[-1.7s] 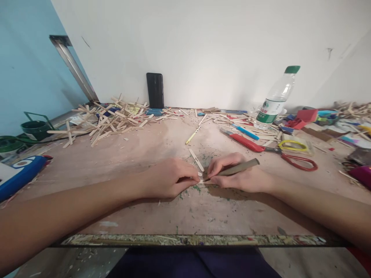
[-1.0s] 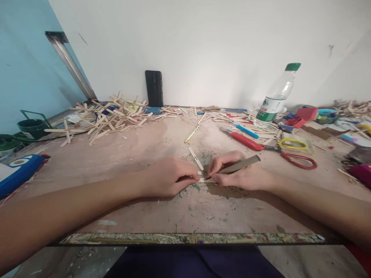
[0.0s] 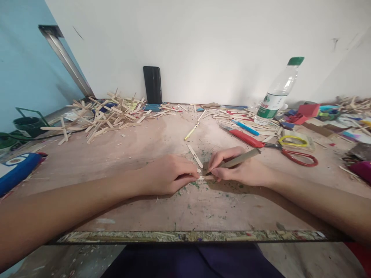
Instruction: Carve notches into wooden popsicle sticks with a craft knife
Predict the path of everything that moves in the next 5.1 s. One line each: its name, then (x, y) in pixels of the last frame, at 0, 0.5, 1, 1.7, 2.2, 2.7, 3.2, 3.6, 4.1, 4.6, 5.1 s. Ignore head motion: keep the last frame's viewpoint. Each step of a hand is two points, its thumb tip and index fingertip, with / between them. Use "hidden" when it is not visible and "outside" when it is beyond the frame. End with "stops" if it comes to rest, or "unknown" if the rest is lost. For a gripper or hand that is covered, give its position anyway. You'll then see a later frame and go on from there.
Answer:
grey metal craft knife: (234, 162) (231, 164) (232, 158) (228, 164) (227, 165) (227, 166) (227, 165) (228, 166) (231, 168) (233, 161) (235, 156)
wooden popsicle stick: (203, 178) (203, 179) (205, 184) (197, 185) (197, 185) (197, 184) (197, 185) (197, 184) (198, 183) (194, 189) (202, 175)
wooden popsicle stick: (198, 170) (198, 170) (199, 163) hidden hidden hidden hidden (196, 165) (195, 161) stops
left hand: (197, 178)/(197, 184) (197, 177)/(198, 184) (195, 175)/(200, 180) (203, 199)/(202, 176) (203, 198)/(203, 177) (203, 199)/(203, 176) (203, 199)/(205, 176) (202, 198)/(205, 175) (202, 196)/(204, 171) (197, 171)/(196, 175) (198, 189)/(200, 191)
right hand: (209, 174)/(215, 177) (207, 177)/(206, 177) (209, 170)/(210, 172) (201, 176)/(202, 177) (202, 177)/(202, 178) (202, 176)/(201, 177) (201, 177)/(202, 178) (202, 178)/(204, 179) (202, 177)/(207, 181) (204, 174)/(212, 176) (206, 165)/(212, 168)

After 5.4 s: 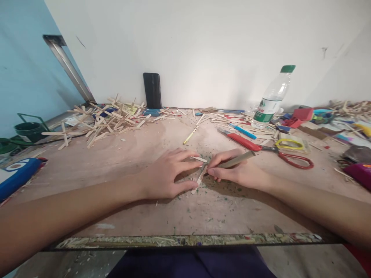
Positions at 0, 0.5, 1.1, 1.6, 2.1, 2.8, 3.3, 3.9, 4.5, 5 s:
left hand: (198, 184)/(204, 167) (198, 191)/(205, 168) (199, 190)/(205, 167) (199, 190)/(205, 167) (200, 192)/(205, 167) (202, 194)/(201, 165) (200, 192)/(202, 164) (200, 192)/(201, 164) (198, 192)/(201, 157) (192, 175)/(197, 180)
right hand: (204, 174)/(209, 176) (201, 178)/(202, 176) (199, 178)/(198, 174) (199, 174)/(199, 174) (199, 173)/(200, 174) (200, 173)/(207, 178) (199, 171)/(200, 174) (198, 172)/(201, 176) (198, 171)/(204, 174) (204, 173)/(217, 168)

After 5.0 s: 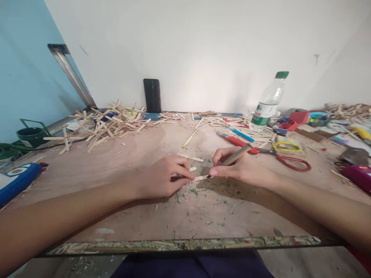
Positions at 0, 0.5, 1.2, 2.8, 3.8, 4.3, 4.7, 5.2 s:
grey metal craft knife: (231, 160) (229, 162) (227, 165) (224, 159) (220, 159) (221, 160) (222, 162) (224, 164)

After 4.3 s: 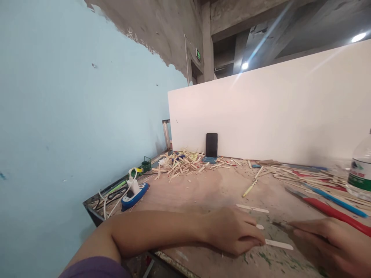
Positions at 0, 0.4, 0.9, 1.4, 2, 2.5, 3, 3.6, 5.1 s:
grey metal craft knife: (297, 230) (300, 233) (303, 236) (310, 252) (307, 259) (303, 258) (295, 254) (285, 255) (301, 259)
wooden popsicle stick: (272, 242) (271, 243) (272, 246) (273, 251) (277, 259) (275, 259) (275, 258) stops
left hand: (258, 246)/(257, 247) (260, 248)/(255, 251) (263, 245)/(258, 254) (261, 251)/(263, 262) (260, 254)/(264, 267) (256, 254)/(258, 265) (253, 253)/(260, 266) (253, 252)/(259, 269) (255, 249)/(260, 266)

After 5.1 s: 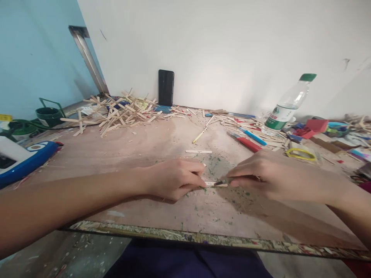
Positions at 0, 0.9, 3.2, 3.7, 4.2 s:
grey metal craft knife: (231, 181) (232, 179) hidden hidden (217, 181)
left hand: (198, 183)/(200, 193) (195, 180)/(207, 185) (191, 178)/(204, 189) (193, 179)/(208, 188) (196, 179)/(202, 190)

